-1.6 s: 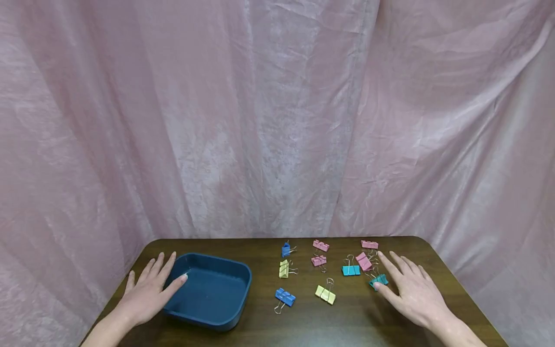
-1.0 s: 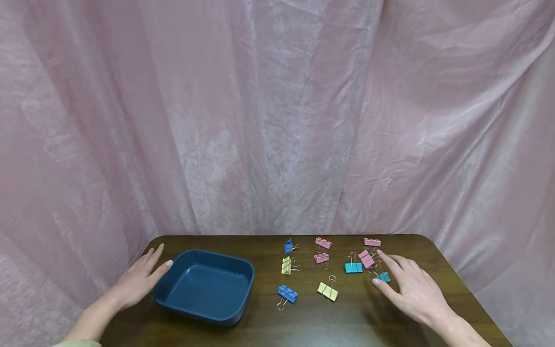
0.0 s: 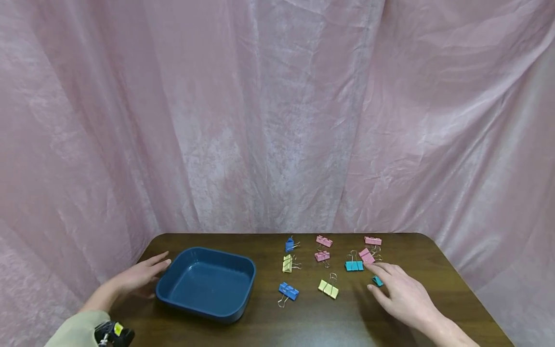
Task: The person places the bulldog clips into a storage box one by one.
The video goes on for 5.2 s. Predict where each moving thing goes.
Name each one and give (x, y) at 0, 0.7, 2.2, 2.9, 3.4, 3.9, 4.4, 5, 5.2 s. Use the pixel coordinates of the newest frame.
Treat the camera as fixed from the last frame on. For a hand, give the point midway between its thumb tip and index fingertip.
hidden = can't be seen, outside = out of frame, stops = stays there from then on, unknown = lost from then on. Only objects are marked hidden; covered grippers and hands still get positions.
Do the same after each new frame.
dark blue plastic storage box: (206, 283) (206, 283) (211, 275) (223, 269) (232, 267) stops
left hand: (168, 256) (174, 261) (176, 258) (185, 257) (195, 254) stops

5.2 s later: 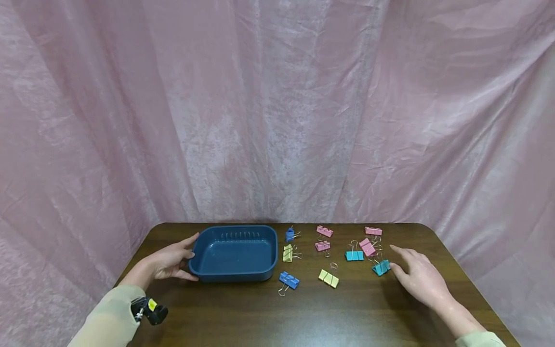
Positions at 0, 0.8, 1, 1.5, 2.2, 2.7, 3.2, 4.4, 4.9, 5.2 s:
teal bulldog clip: (382, 268) (382, 268) (382, 268) (382, 268) (382, 268) (382, 269) (384, 272) (350, 250) (330, 248) (319, 247)
right hand: (386, 254) (386, 249) (382, 249) (377, 251) (375, 252) (376, 255) (379, 257) (350, 242) (329, 239) (317, 236)

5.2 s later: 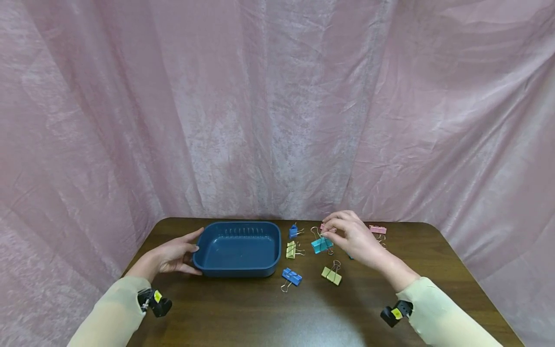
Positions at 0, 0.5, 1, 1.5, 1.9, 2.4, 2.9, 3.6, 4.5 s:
teal bulldog clip: (322, 245) (301, 242) (284, 242) (275, 242) (269, 246) (254, 255) stops
right hand: (320, 234) (298, 231) (281, 231) (271, 231) (264, 236) (264, 233) (266, 229) (275, 221) (311, 212)

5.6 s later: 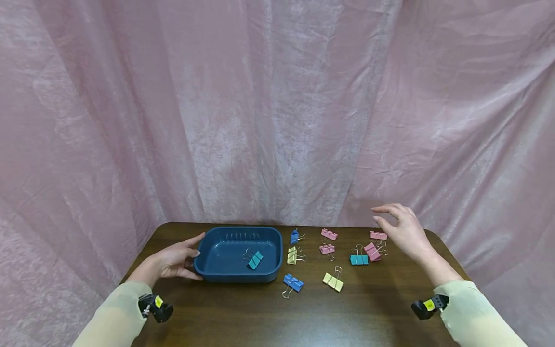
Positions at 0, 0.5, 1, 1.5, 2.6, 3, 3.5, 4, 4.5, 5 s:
right hand: (370, 214) (389, 214) (397, 219) (396, 225) (387, 243) (384, 244) stops

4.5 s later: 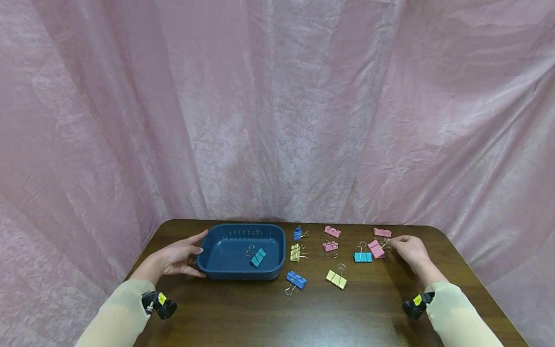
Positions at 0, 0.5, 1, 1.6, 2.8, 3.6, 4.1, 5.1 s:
pink bulldog clip: (376, 249) (376, 249) (378, 249) (382, 247) (382, 236) (379, 234) (374, 233) (352, 230)
right hand: (386, 242) (387, 245) (388, 244) (393, 241) (391, 228) (387, 225) (380, 224) (357, 222)

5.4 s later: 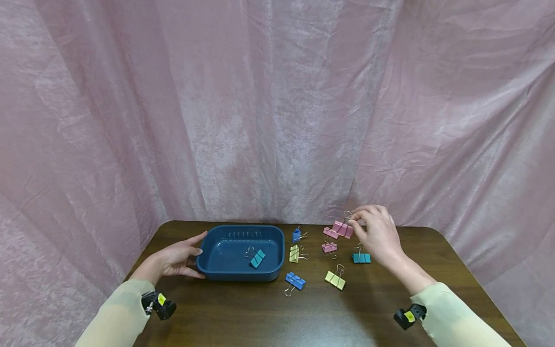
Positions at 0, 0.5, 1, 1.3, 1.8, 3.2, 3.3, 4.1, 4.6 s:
pink bulldog clip: (343, 229) (329, 230) (320, 231) (313, 231) (301, 232) (272, 248) (271, 250) (266, 263) (266, 263)
right hand: (347, 222) (332, 223) (323, 223) (315, 222) (303, 224) (273, 237) (271, 239) (268, 243) (272, 239)

